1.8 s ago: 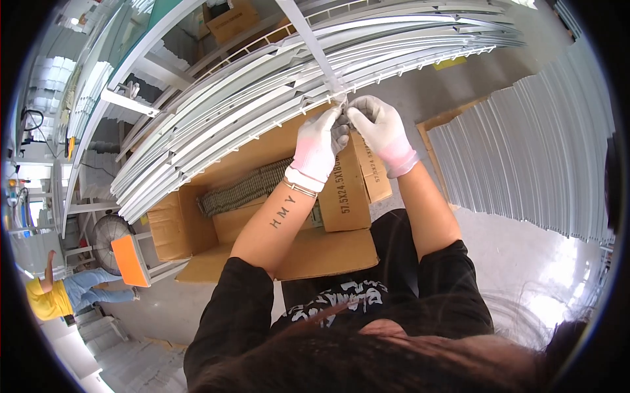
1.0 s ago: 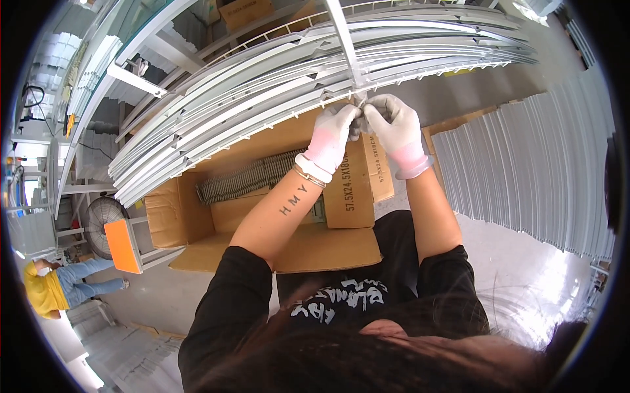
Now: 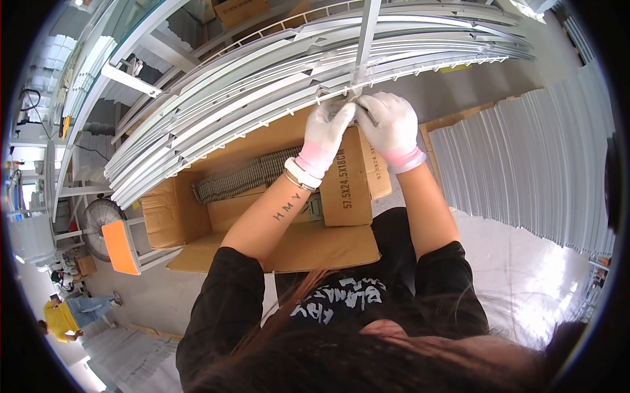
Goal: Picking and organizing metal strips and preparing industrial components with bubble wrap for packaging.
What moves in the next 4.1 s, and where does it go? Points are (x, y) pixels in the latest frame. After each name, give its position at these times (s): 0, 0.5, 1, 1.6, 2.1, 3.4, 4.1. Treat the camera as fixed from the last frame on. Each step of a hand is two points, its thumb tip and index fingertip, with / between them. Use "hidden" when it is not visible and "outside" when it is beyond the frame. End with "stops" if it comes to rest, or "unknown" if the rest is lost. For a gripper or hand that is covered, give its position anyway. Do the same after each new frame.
narrow white metal strip: (365, 41) (368, 34) (360, 34) (357, 37) (358, 39) (349, 42) (349, 38)
clear plastic wrap tie: (354, 95) (355, 90) (355, 92) (357, 98) (360, 106) (357, 111) (360, 128)
left hand: (352, 106)/(351, 103) (356, 101)/(356, 98) (359, 103)/(360, 98) (352, 110)/(358, 92) (354, 103)/(362, 98) (339, 114)/(338, 103) (354, 111)/(358, 106)
right hand: (360, 109)/(362, 105) (368, 109)/(371, 95) (367, 102)/(373, 101) (367, 116)/(368, 114) (368, 101)/(374, 97) (371, 111)/(365, 89) (375, 130)/(371, 131)

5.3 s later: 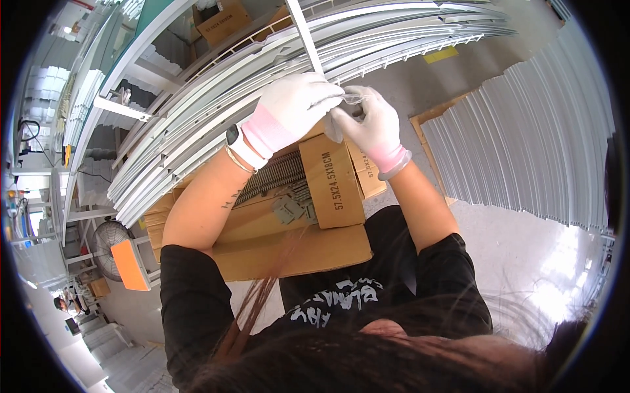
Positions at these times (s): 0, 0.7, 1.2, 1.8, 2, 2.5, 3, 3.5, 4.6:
narrow white metal strip: (307, 39) (308, 39) (308, 37) (320, 38) (314, 39) (307, 39) (289, 35) (306, 31) (304, 32)
clear plastic wrap tie: (336, 120) (334, 117) (336, 116) (336, 123) (333, 128) (335, 124) (334, 102) (328, 96) (324, 102)
left hand: (334, 101)/(337, 94) (333, 97)/(337, 90) (336, 95)/(338, 90) (328, 106)/(325, 100) (328, 117)/(326, 105) (332, 108)/(330, 104) (328, 107)/(330, 99) (318, 118)/(325, 108) (314, 119)/(317, 114)
right hand: (337, 108)/(345, 96) (344, 99)/(353, 96) (341, 99)/(341, 101) (345, 113)/(348, 109) (354, 104)/(355, 92) (344, 104)/(342, 97) (331, 106)/(334, 101) (330, 104)/(328, 94) (340, 92)/(334, 91)

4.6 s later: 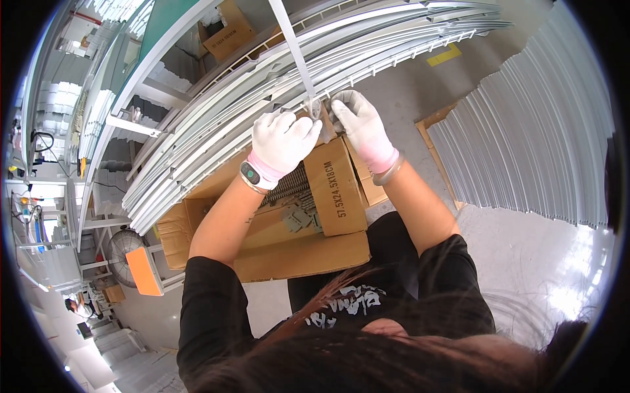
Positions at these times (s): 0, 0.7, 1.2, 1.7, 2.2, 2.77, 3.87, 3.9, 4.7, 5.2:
narrow white metal strip: (295, 47) (300, 47) (299, 47) (307, 47) (303, 46) (301, 47) (304, 49) (305, 49) (308, 49) (303, 50)
left hand: (310, 131)/(313, 126) (317, 124)/(322, 121) (318, 122)/(324, 116) (318, 128)/(323, 120) (317, 129)/(326, 122) (318, 129)/(325, 122) (324, 119)/(319, 107) (325, 119)/(321, 108) (320, 123)/(315, 120) (323, 127)/(309, 116)
right hand: (335, 102)/(330, 102) (325, 114)/(325, 110) (329, 112)/(331, 106) (330, 103)/(324, 105) (339, 103)/(331, 101) (333, 108)/(330, 110) (332, 107)/(327, 109) (332, 107)/(327, 108) (337, 106)/(331, 106) (333, 114)/(328, 111)

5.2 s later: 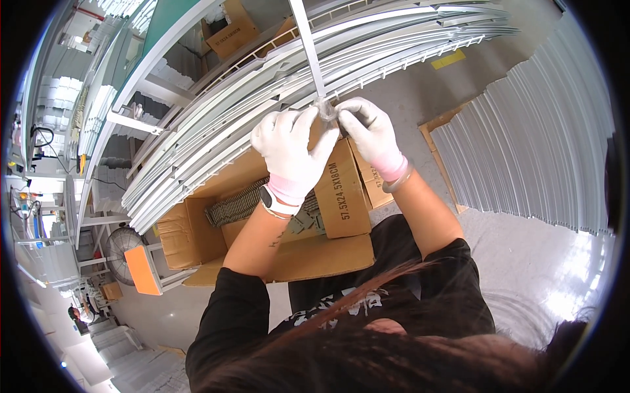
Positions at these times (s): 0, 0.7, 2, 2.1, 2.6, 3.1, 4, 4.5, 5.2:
narrow white metal strip: (311, 49) (310, 48) (317, 44) (319, 44) (311, 45) (304, 42) (308, 41) (308, 40) (331, 42)
clear plastic wrap tie: (328, 112) (332, 119) (349, 111) (350, 113) (335, 137) (339, 132) (339, 119) (345, 127) (361, 123)
left hand: (330, 129)/(317, 117) (322, 120)/(323, 112) (338, 116)/(339, 111) (338, 117)/(335, 118) (336, 118)/(330, 117) (336, 114)/(338, 106) (318, 128)/(324, 119) (314, 135)/(314, 129) (327, 138)/(321, 130)
right hand: (340, 116)/(335, 112) (344, 118)/(340, 103) (348, 120)/(351, 119) (350, 119)/(354, 118) (352, 122)/(354, 96) (340, 122)/(334, 125) (345, 117)/(334, 107) (344, 109)/(330, 109) (333, 110)/(331, 117)

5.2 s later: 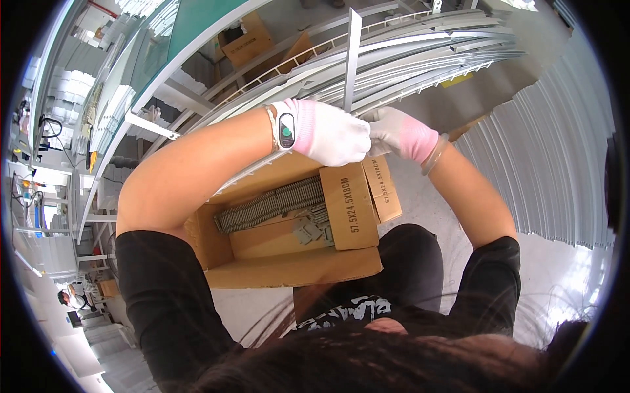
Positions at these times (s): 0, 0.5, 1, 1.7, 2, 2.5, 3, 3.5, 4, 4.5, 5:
narrow white metal strip: (351, 63) (340, 61) (333, 61) (327, 62) (329, 63) (324, 61) stops
clear plastic wrap tie: (375, 142) (352, 144) (348, 146) (345, 141) (346, 140) (345, 138) (349, 139) (341, 135) (343, 127) (340, 129) (337, 130)
left hand: (343, 155)/(338, 147) (338, 140)/(334, 138) (336, 141)/(340, 134) (323, 139)/(335, 131) (330, 138)/(335, 132) (324, 143)/(334, 133) (339, 125)/(348, 121) (332, 148)/(336, 138) (338, 133)/(344, 134) (331, 135)/(337, 141) (322, 138)/(331, 143)
right hand: (350, 128)/(347, 135) (361, 126)/(351, 126) (357, 119)/(350, 125) (358, 114)/(355, 128) (354, 118)/(351, 127) (354, 123)/(350, 128) (360, 131)/(357, 131) (364, 124)/(361, 123) (361, 124)/(359, 126) (358, 124)/(355, 126) (360, 118)/(358, 122)

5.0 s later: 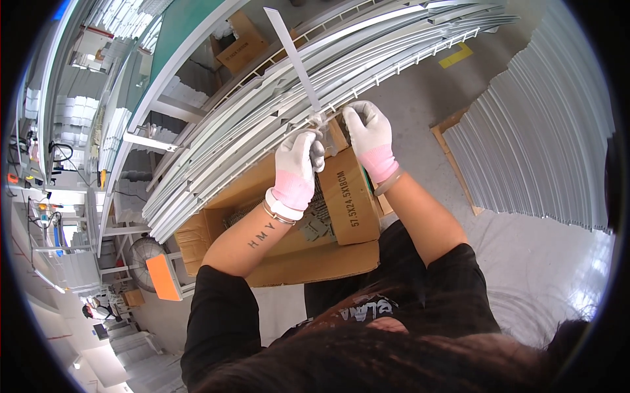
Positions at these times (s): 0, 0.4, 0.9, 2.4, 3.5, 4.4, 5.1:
narrow white metal strip: (296, 59) (298, 60) (307, 56) (317, 54) (316, 56) (322, 57) (329, 62)
left hand: (308, 133)/(317, 137) (311, 119)/(324, 130) (313, 129)/(317, 136) (315, 129)/(323, 137) (324, 135)/(319, 142) (334, 189)/(332, 172) (293, 269)/(283, 261)
right hand: (346, 109)/(346, 113) (334, 110)/(331, 122) (334, 115)/(331, 121) (345, 109)/(342, 114) (351, 104)/(349, 106) (353, 132)/(351, 128) (302, 82)/(298, 67)

